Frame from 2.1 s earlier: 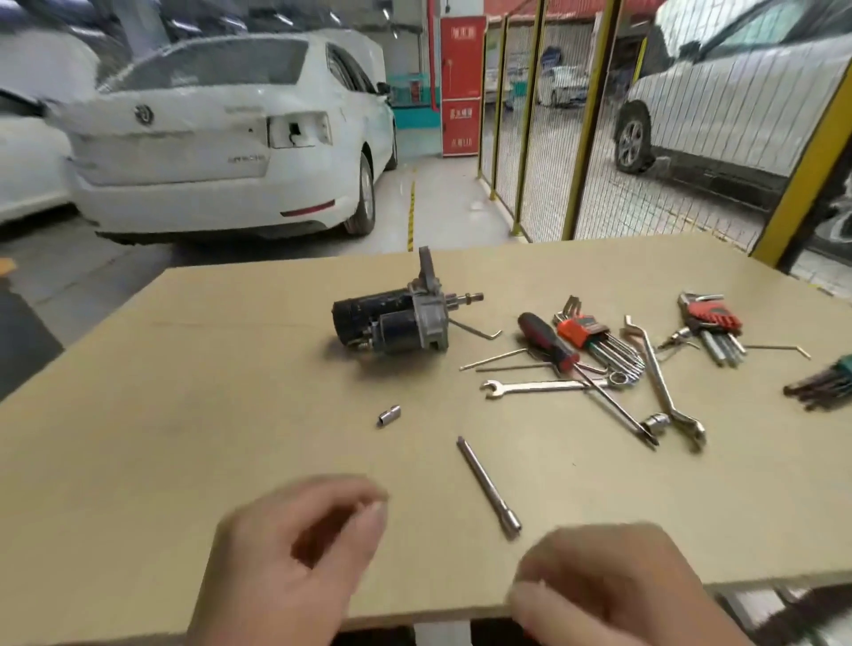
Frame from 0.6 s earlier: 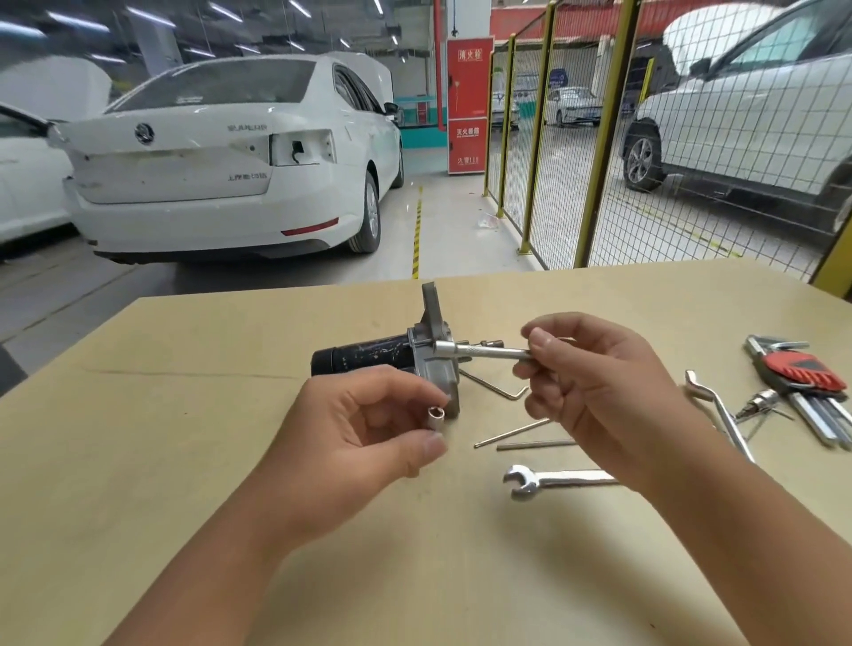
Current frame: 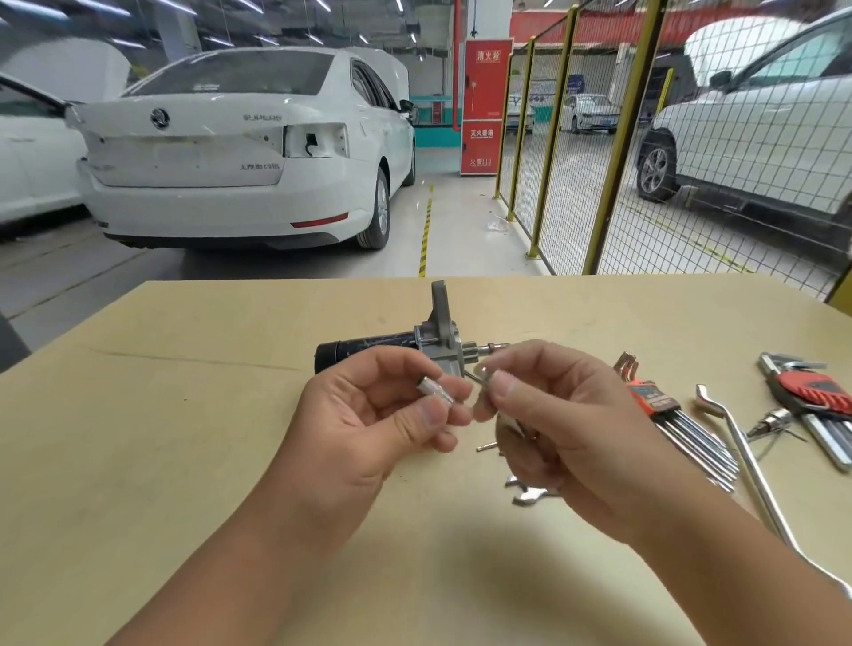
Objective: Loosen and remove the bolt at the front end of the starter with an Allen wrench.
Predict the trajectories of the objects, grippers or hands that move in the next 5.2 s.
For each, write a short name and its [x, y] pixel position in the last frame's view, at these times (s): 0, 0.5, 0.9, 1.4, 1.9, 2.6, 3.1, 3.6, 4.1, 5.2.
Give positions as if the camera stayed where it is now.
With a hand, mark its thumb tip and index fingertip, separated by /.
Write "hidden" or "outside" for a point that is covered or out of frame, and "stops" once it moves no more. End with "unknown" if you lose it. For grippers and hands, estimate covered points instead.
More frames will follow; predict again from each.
black and silver starter motor: [413, 346] [413, 346] [413, 346] [413, 346] [413, 346] [425, 368] [378, 389] [364, 396] [373, 406] [364, 415]
small chrome socket: [435, 390] [440, 384] [413, 364] [426, 378] [447, 416] [515, 369] [466, 466] [460, 501] [458, 527] [458, 527]
chrome socket extension bar: [495, 400] [470, 388] [470, 382] [460, 395] [475, 423] [538, 378] [508, 459] [500, 499] [521, 527] [521, 527]
thin ball-end Allen wrench: [489, 446] [489, 446] [489, 446] [489, 446] [489, 446] [489, 446] [489, 446] [489, 446] [489, 446] [507, 450]
left hand: [463, 408]/[446, 378] [432, 397]/[443, 374] [429, 377]/[437, 339] [442, 375]/[423, 373] [448, 421]/[436, 417] [470, 431]/[422, 306] [348, 417]/[400, 395] [346, 387]/[401, 344] [325, 419]/[385, 353] [340, 453]/[381, 372]
right hand: [490, 386]/[485, 384] [483, 409]/[465, 401] [470, 411]/[472, 402] [465, 423]/[458, 422] [466, 438]/[465, 435] [516, 376]/[519, 379] [489, 471]/[484, 456] [488, 474]/[491, 457] [572, 454]/[564, 429] [535, 419]/[544, 430]

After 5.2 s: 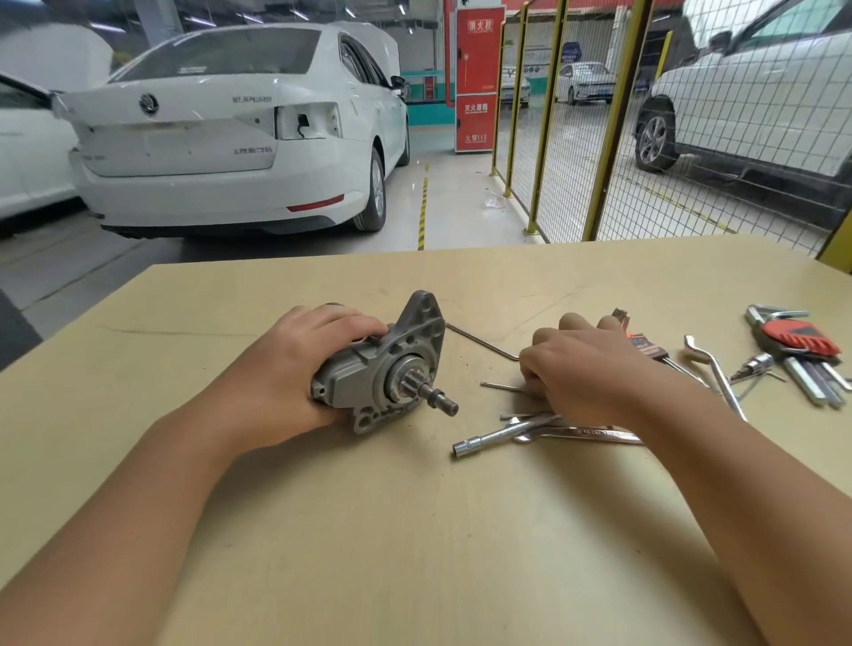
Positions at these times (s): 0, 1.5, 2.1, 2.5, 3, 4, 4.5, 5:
black and silver starter motor: [373, 373] [380, 379] [386, 397] [397, 407] [403, 412] [386, 404] [392, 408] [383, 400]
thin ball-end Allen wrench: [506, 388] [511, 300] [480, 370] [472, 369] [475, 374] hidden hidden hidden
steel L-shaped Allen wrench: [482, 342] [482, 342] [482, 342] [482, 342] [482, 342] [482, 342] [469, 353] [472, 330]
left hand: [353, 408]/[387, 331] [359, 337]/[363, 345] [375, 352]/[382, 360] [385, 364]/[391, 373] [411, 362]/[400, 370] [426, 372]/[414, 342] [426, 373]/[413, 338] [371, 360]/[383, 348]
right hand: [533, 372]/[542, 381] [519, 313]/[506, 289] [449, 378]/[471, 400] [454, 377]/[474, 403] [461, 385]/[479, 397] [513, 342]/[516, 346] [500, 350]/[515, 358] [504, 340]/[496, 347]

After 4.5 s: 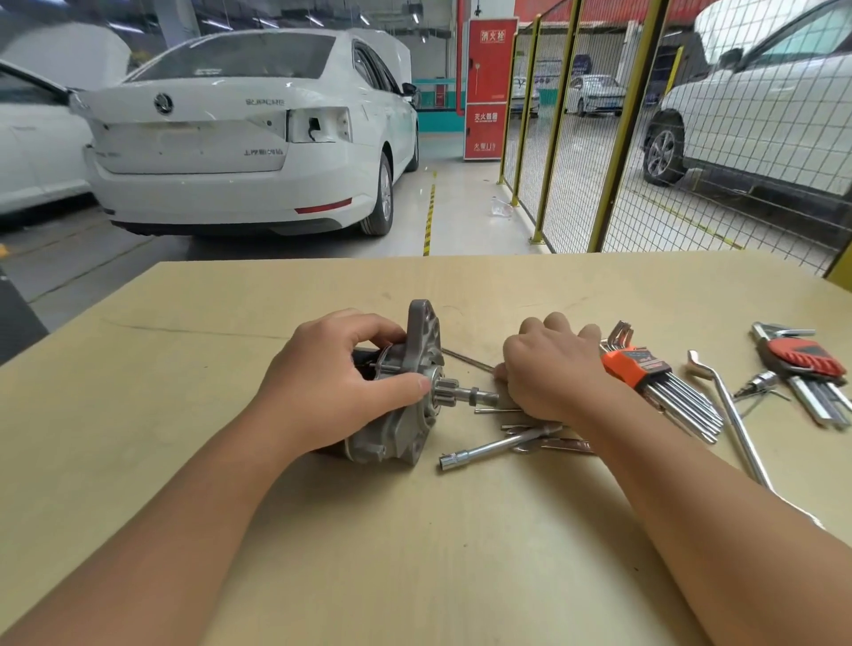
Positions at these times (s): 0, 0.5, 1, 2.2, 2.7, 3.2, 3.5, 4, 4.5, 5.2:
black and silver starter motor: [393, 413] [384, 405] [383, 407] [381, 408] [381, 409] [403, 394] [396, 380] [370, 380] [362, 392] [364, 398]
steel L-shaped Allen wrench: [471, 361] [474, 340] [461, 371] [441, 379] [439, 379] [478, 385] [485, 365] [451, 358] [449, 365] [451, 368]
left hand: [428, 380]/[416, 344] [374, 364]/[386, 353] [364, 370]/[369, 377] [364, 368]/[369, 380] [365, 367]/[371, 379] [441, 387]/[451, 378] [433, 367]/[438, 366] [405, 344]/[407, 317] [368, 360]/[377, 329] [363, 346]/[388, 332]
right hand: [502, 358]/[517, 367] [507, 348]/[499, 355] [490, 338]/[492, 365] [460, 373]/[486, 399] [452, 376]/[463, 403] [450, 377]/[454, 385] [504, 303]/[522, 366] [473, 355]/[477, 382] [474, 364]/[494, 390] [480, 358]/[507, 399]

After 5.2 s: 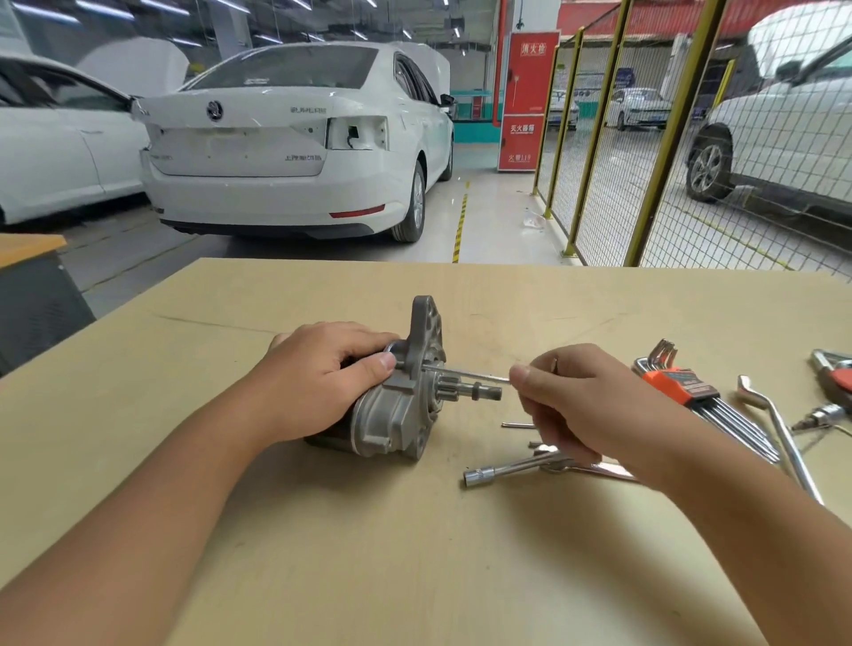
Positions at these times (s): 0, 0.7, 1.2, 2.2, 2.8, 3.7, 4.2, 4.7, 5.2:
black and silver starter motor: [389, 401] [413, 396] [409, 394] [393, 395] [388, 398] [407, 408] [426, 403] [423, 397] [428, 403]
thin ball-end Allen wrench: hidden [604, 410] [577, 386] [518, 334] [477, 385] [485, 375] [495, 374] [513, 362] [556, 401]
steel L-shaped Allen wrench: [481, 376] [586, 392] [549, 415] stops
left hand: [391, 348]/[417, 335] [441, 373]/[453, 372] [441, 374]/[452, 350] [386, 345]/[399, 339] [386, 364]/[395, 350] [413, 357]/[419, 347] [457, 373]/[465, 376] [461, 377]/[464, 372] [455, 381]/[461, 381]
right hand: [511, 368]/[537, 412] [592, 345]/[614, 378] [600, 425]/[584, 424] [558, 343]/[544, 338] [504, 387]/[492, 403] [516, 373]/[504, 379] [507, 348]/[493, 383] [547, 366]/[545, 397] [590, 402]/[612, 414]

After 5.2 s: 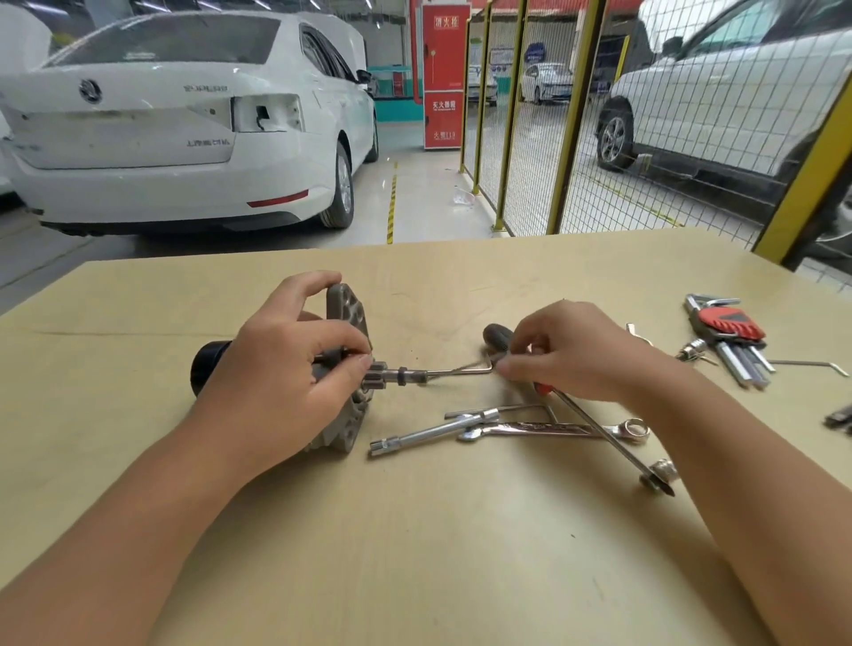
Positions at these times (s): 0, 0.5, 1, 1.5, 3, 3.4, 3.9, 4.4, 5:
black and silver starter motor: [339, 386] [334, 378] [315, 395] [325, 400] [340, 397] [354, 390] [343, 368] [352, 371] [344, 391]
long steel Allen wrench: [513, 408] [492, 415] [417, 333] [406, 368] [417, 356] [398, 360] [433, 362] [428, 352] [431, 348]
red and black screwdriver: [532, 377] [511, 338] [495, 329] [480, 319] stops
left hand: [365, 362]/[372, 360] [370, 367]/[373, 363] [315, 334]/[320, 311] [315, 341]/[326, 346] [302, 323]/[313, 332] [350, 343]/[351, 349] [397, 353]/[400, 355] [396, 353]/[400, 355] [403, 360]/[412, 359]
right hand: [499, 365]/[519, 373] [517, 413]/[521, 409] [458, 350]/[443, 344] [441, 368]/[423, 374] [428, 364]/[435, 362] [410, 352]/[420, 364] [409, 364]/[416, 357] [440, 327]/[446, 379] [455, 338]/[458, 369]

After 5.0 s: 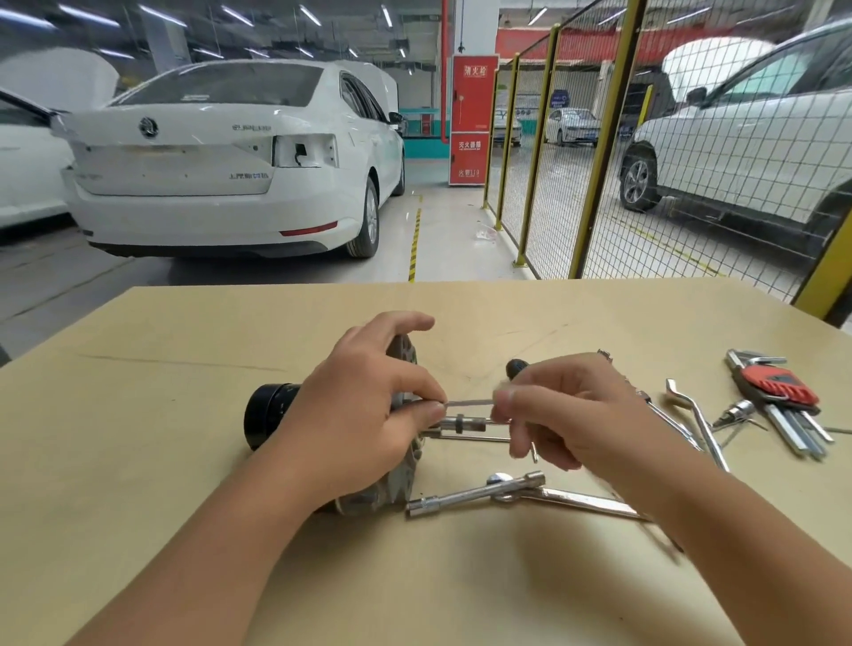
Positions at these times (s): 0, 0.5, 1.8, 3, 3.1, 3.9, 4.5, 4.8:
black and silver starter motor: [379, 440] [370, 444] [370, 443] [388, 483] stops
long steel Allen wrench: [471, 402] [470, 402] [457, 400] [473, 429] [471, 431] [476, 429] [467, 430] [469, 431]
left hand: [439, 410]/[449, 410] [434, 410]/[439, 413] [372, 370]/[394, 346] [408, 411]/[420, 403] [408, 412]/[420, 409] [409, 412]/[421, 408] stops
right hand: [497, 395]/[498, 425] [504, 361]/[499, 429] [490, 394]/[494, 421] [481, 445]/[487, 444] [477, 439]/[486, 445] [484, 442]/[496, 444] [483, 430]/[488, 443] [478, 437]/[487, 441]

